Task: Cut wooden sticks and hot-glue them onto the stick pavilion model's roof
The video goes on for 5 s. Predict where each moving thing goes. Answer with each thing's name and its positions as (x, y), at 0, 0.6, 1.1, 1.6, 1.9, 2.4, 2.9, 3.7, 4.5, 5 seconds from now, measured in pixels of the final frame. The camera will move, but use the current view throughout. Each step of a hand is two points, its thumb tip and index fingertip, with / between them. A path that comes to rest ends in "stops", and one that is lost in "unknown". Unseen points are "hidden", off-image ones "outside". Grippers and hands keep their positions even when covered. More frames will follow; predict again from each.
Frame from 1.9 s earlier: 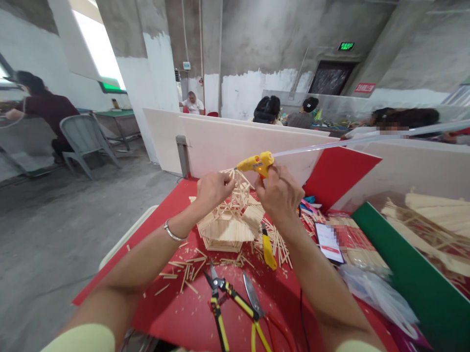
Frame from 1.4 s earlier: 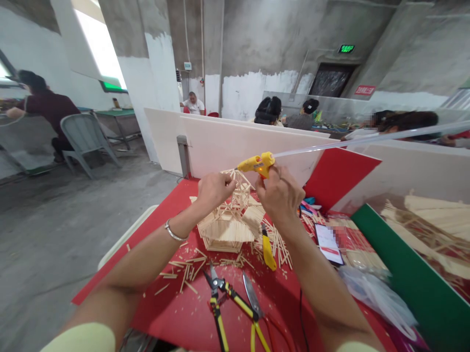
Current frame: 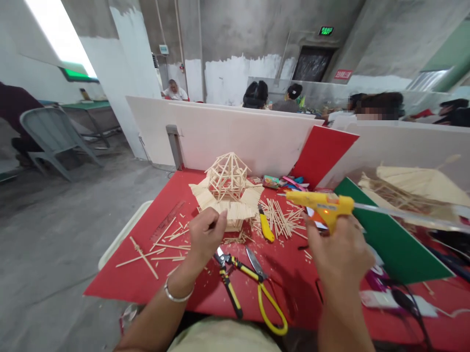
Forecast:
yellow hot glue gun: (327, 205) (284, 192) (247, 166) (257, 187) (270, 197) (258, 187) (248, 188) (304, 258) (284, 262) (284, 262)
left hand: (223, 214)/(216, 231) (225, 177)/(228, 173) (225, 175)/(225, 177) (219, 186)/(215, 194) (226, 191)/(224, 194) (227, 186)/(225, 193) (224, 185)/(223, 189) (216, 251)/(211, 258) (260, 264)/(260, 260) (237, 250)/(236, 261)
right hand: (312, 223)/(330, 222) (283, 202)/(286, 197) (252, 177)/(258, 166) (260, 201)/(265, 193) (265, 208)/(271, 205) (257, 198)/(264, 193) (249, 198)/(254, 190) (300, 267)/(303, 274) (259, 275)/(256, 264) (240, 285)/(238, 262)

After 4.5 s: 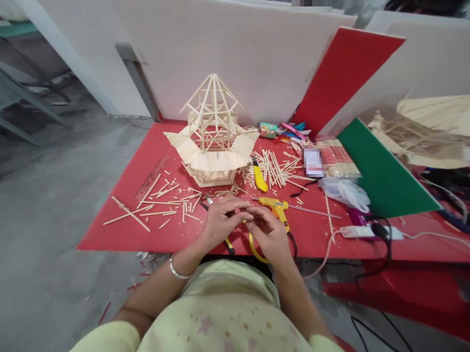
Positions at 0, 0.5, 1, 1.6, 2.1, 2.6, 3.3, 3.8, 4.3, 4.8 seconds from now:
left hand: (250, 212)/(251, 208) (226, 201)/(226, 211) (197, 182)/(193, 178) (207, 219)/(211, 225) (176, 195)/(172, 205) (179, 195)/(177, 202) (193, 199)/(195, 196) (209, 204)/(214, 202) (212, 200)/(217, 202) (214, 200)/(219, 201)
right hand: (249, 222)/(247, 212) (230, 231)/(227, 211) (223, 222)/(218, 217) (215, 214)/(199, 204) (234, 222)/(228, 215) (246, 221)/(247, 220) (243, 225)/(242, 223) (285, 219)/(287, 213) (282, 219)/(284, 216) (281, 220)/(284, 219)

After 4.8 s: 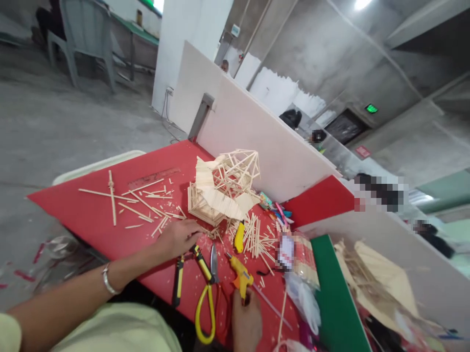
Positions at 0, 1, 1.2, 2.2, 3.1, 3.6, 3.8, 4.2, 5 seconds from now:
yellow hot glue gun: (242, 275) (258, 204) (253, 196) hidden (236, 195) (249, 193) (259, 194) (274, 228) (243, 274)
left hand: (198, 232)/(201, 235) (185, 208)/(189, 210) (184, 208)/(188, 210) (183, 209)/(189, 211) (184, 211)/(187, 214) (184, 211)/(188, 213) (184, 211)/(188, 214) (185, 210)/(189, 212) (192, 221)/(193, 220)
right hand: (241, 290)/(242, 291) (241, 210)/(245, 212) (235, 199)/(241, 201) unknown

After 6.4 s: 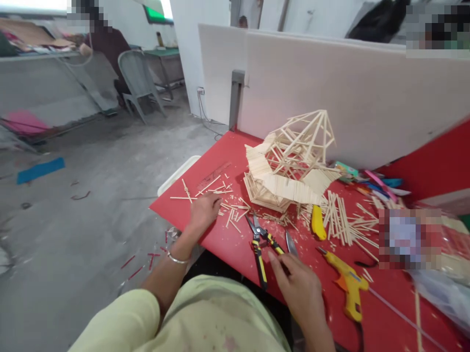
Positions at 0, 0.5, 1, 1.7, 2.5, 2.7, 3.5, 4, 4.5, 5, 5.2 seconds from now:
thin wooden stick: hidden hidden hidden (242, 193) (309, 175) (303, 163) (312, 139) (314, 138) (316, 138) (319, 136) (304, 146)
left hand: (219, 198)/(220, 200) (210, 186)/(211, 184) (221, 182)/(218, 182) (253, 198)/(246, 202) (285, 159)/(280, 165) (288, 142)/(274, 157) (324, 118)/(299, 120) (331, 121)/(305, 117) (334, 119)/(307, 115) (337, 114)/(309, 114) (321, 113)/(300, 127)
right hand: (271, 258)/(276, 269) (265, 261)/(270, 268) (266, 263)/(269, 271) (246, 217)/(239, 228) (339, 205)/(323, 199) (323, 186)/(308, 185) (301, 161)/(291, 169) (302, 159)/(291, 166) (302, 158)/(292, 168) (303, 160)/(291, 170) (297, 175)/(283, 183)

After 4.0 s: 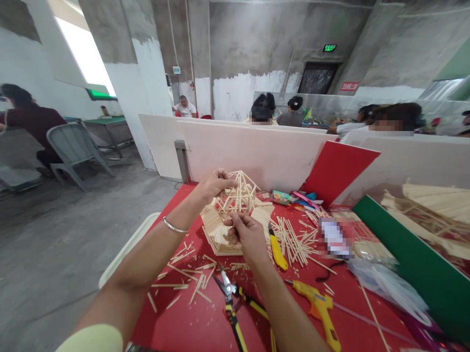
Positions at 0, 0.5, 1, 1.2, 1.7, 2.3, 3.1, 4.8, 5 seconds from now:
yellow utility knife: (277, 249) (277, 249) (277, 249) (277, 249) (277, 249) (277, 249) (272, 241) outside (274, 330)
thin wooden stick: (237, 195) (238, 195) (239, 194) (227, 208) (228, 263) (231, 276) (246, 284) (202, 338) (173, 345)
left hand: (242, 183)/(228, 180) (244, 181)/(228, 179) (243, 179)/(228, 180) (227, 187)/(218, 197) (231, 271)/(234, 265) (234, 280)/(235, 280) (248, 286)/(249, 289) (212, 340)/outside (190, 334)/outside
right hand: (233, 213)/(230, 218) (233, 213)/(231, 220) (233, 214)/(231, 222) (230, 232)/(225, 239) (263, 321)/(258, 308) (261, 322)/(258, 300) (270, 246)/(278, 238) outside/(246, 344) (261, 339)/(267, 320)

